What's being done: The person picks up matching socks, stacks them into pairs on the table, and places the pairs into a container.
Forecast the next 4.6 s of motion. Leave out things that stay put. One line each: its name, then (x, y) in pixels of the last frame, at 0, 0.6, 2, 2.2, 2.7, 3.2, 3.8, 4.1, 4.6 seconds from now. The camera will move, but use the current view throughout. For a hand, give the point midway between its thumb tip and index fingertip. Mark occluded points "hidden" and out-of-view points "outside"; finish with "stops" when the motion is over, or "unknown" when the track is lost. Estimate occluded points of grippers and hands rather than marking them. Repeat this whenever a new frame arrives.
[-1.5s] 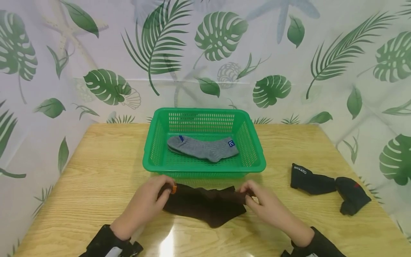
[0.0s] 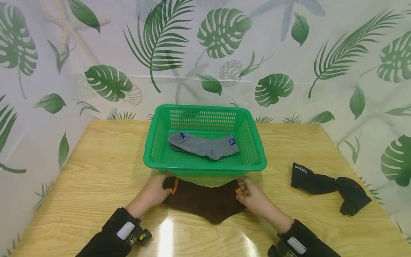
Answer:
brown sock with orange marks: (205, 201) (207, 200) (203, 199) (202, 200) (204, 203) (206, 200) (208, 148) (206, 138) (206, 143)
left hand: (182, 178) (193, 189) (177, 184) (177, 185) (177, 185) (174, 184) (177, 136) (185, 118) (189, 126)
right hand: (241, 183) (233, 187) (240, 181) (239, 185) (237, 182) (244, 181) (246, 136) (237, 126) (237, 131)

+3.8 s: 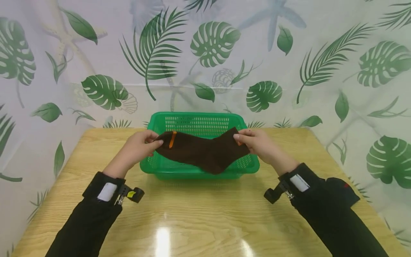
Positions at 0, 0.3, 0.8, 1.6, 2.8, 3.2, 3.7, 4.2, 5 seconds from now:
brown sock with orange marks: (203, 151) (201, 143) (201, 147) (201, 149) (198, 152) (199, 151) (199, 152) (199, 152) (196, 154)
left hand: (172, 140) (180, 124) (184, 132) (183, 136) (191, 154) (191, 153) (190, 155) stops
right hand: (239, 139) (230, 130) (230, 135) (229, 140) (218, 161) (219, 161) (221, 163) (222, 164) (210, 166)

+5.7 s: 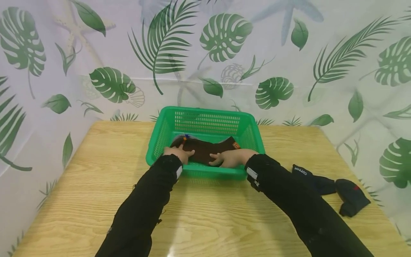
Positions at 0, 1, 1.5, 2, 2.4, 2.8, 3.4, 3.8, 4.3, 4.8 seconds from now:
navy sock with red marks: (316, 183) (302, 181) (275, 186) (214, 202) (206, 213) (201, 206) (197, 206) (208, 208) (207, 206) (206, 205)
left hand: (199, 153) (202, 151) (207, 177) (215, 199) (211, 194) (201, 191) (201, 214) (203, 209) (201, 210) (196, 208)
right hand: (219, 163) (295, 173) (262, 188) (226, 185) (232, 187) (231, 191) (207, 233) (232, 215) (233, 210) (233, 211)

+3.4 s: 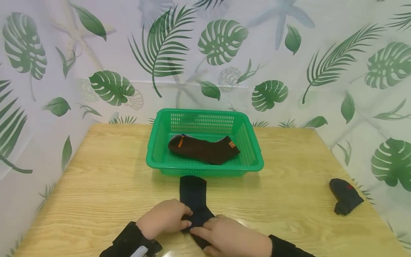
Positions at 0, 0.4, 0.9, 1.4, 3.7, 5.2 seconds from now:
navy sock with red marks: (196, 205) (207, 208) stops
navy sock with red marks: (345, 196) (345, 196) (345, 196) (345, 196) hidden (205, 189)
left hand: (199, 213) (202, 209) (200, 210) (195, 208) (197, 198) (208, 172)
right hand: (206, 232) (230, 214) (231, 209) (231, 210) unknown

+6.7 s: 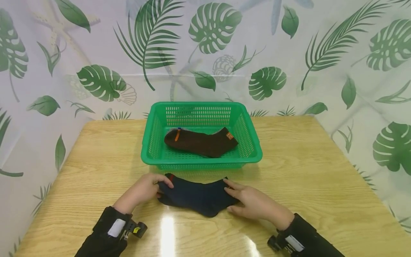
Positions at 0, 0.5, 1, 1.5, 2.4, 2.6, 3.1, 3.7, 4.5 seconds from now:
navy sock with red marks: (198, 195) (198, 195) (199, 196) (199, 194) (198, 147) (200, 141) stops
left hand: (173, 183) (173, 175) (176, 181) (175, 177) (173, 136) (180, 125) (187, 128) (187, 131) (205, 150)
right hand: (231, 192) (233, 184) (236, 186) (235, 182) (235, 135) (232, 126) (230, 130) (233, 129) (214, 150)

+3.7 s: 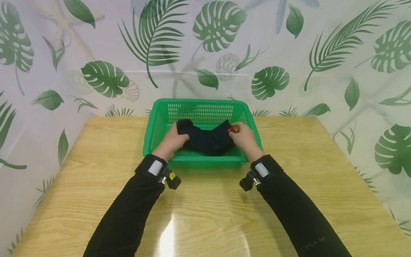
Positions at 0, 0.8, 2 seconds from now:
left hand: (189, 129) (207, 148) unknown
right hand: (235, 128) (215, 148) (219, 148)

